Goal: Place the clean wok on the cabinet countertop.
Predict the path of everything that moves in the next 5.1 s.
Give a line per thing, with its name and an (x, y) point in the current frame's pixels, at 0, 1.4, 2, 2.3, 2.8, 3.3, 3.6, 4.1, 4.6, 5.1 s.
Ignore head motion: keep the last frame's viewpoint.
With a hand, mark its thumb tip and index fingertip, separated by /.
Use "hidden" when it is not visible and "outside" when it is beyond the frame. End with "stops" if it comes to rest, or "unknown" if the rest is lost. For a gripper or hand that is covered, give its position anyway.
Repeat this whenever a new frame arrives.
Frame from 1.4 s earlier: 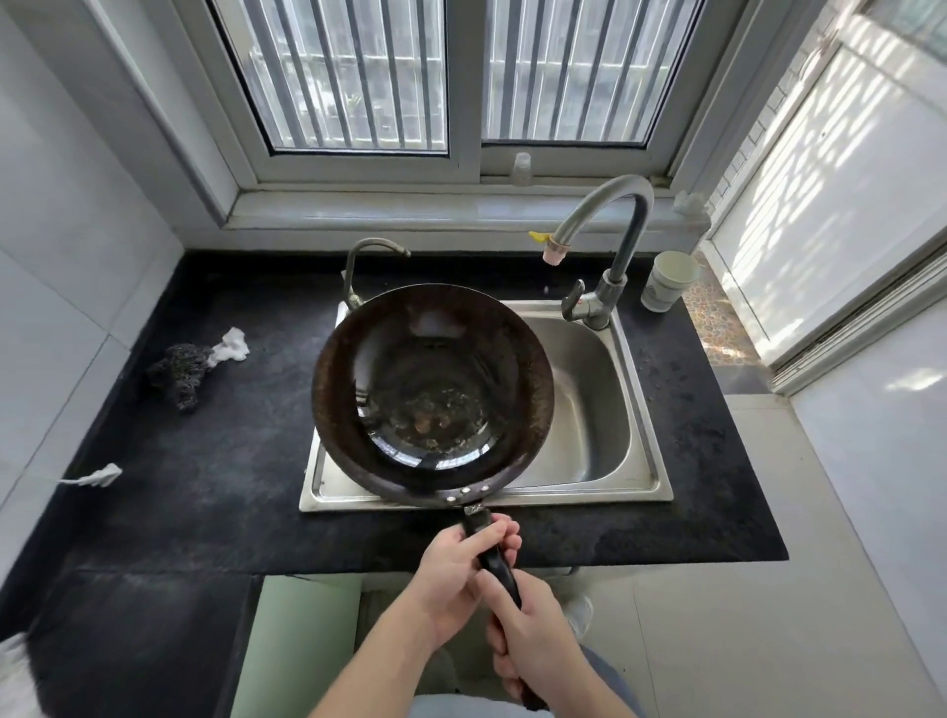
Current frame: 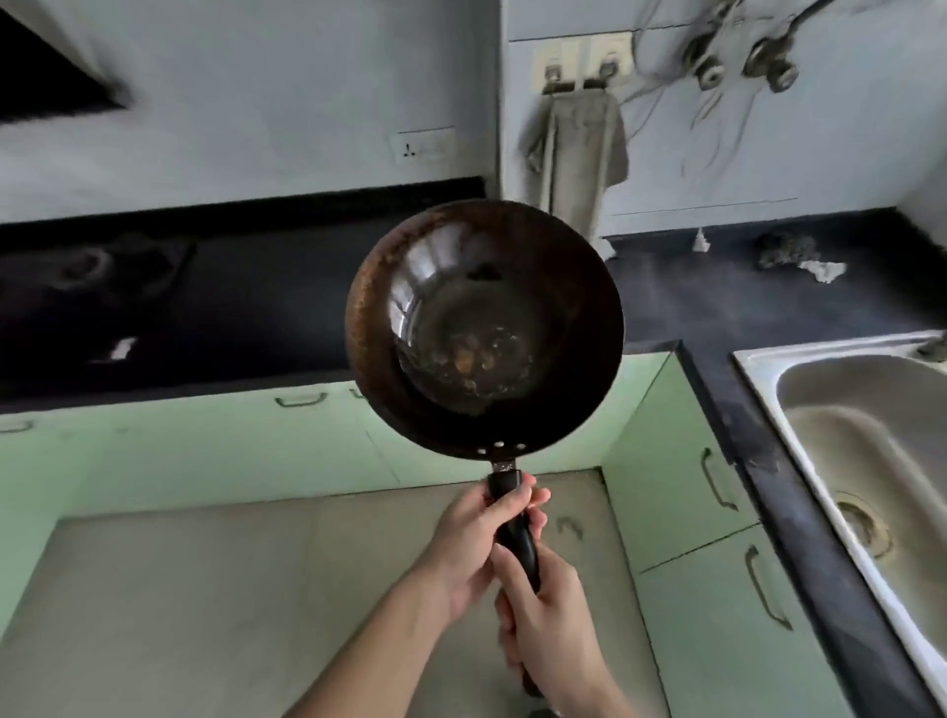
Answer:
dark wok with black handle: (484, 330) outside outside outside outside outside outside outside outside outside
left hand: (532, 493)/(539, 490) outside outside outside outside outside outside outside outside outside
right hand: (498, 557)/(501, 594) outside outside outside outside outside outside outside outside outside

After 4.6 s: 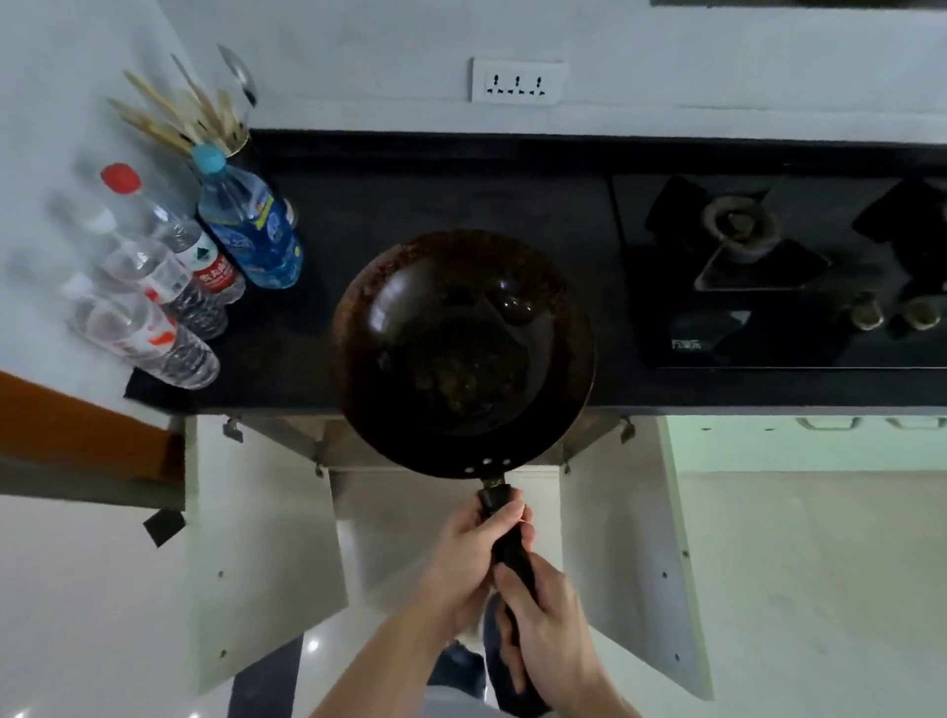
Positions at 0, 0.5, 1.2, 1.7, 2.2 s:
dark wok with black handle: (463, 354) (485, 241) (474, 193) stops
left hand: (522, 508)/(528, 507) (525, 374)/(531, 372) (497, 310)/(502, 320) (496, 301)/(506, 309) (473, 290)/(454, 269)
right hand: (503, 573)/(492, 595) (504, 416)/(500, 443) (470, 347)/(465, 367) (469, 338)/(463, 357) (480, 319)/(490, 317)

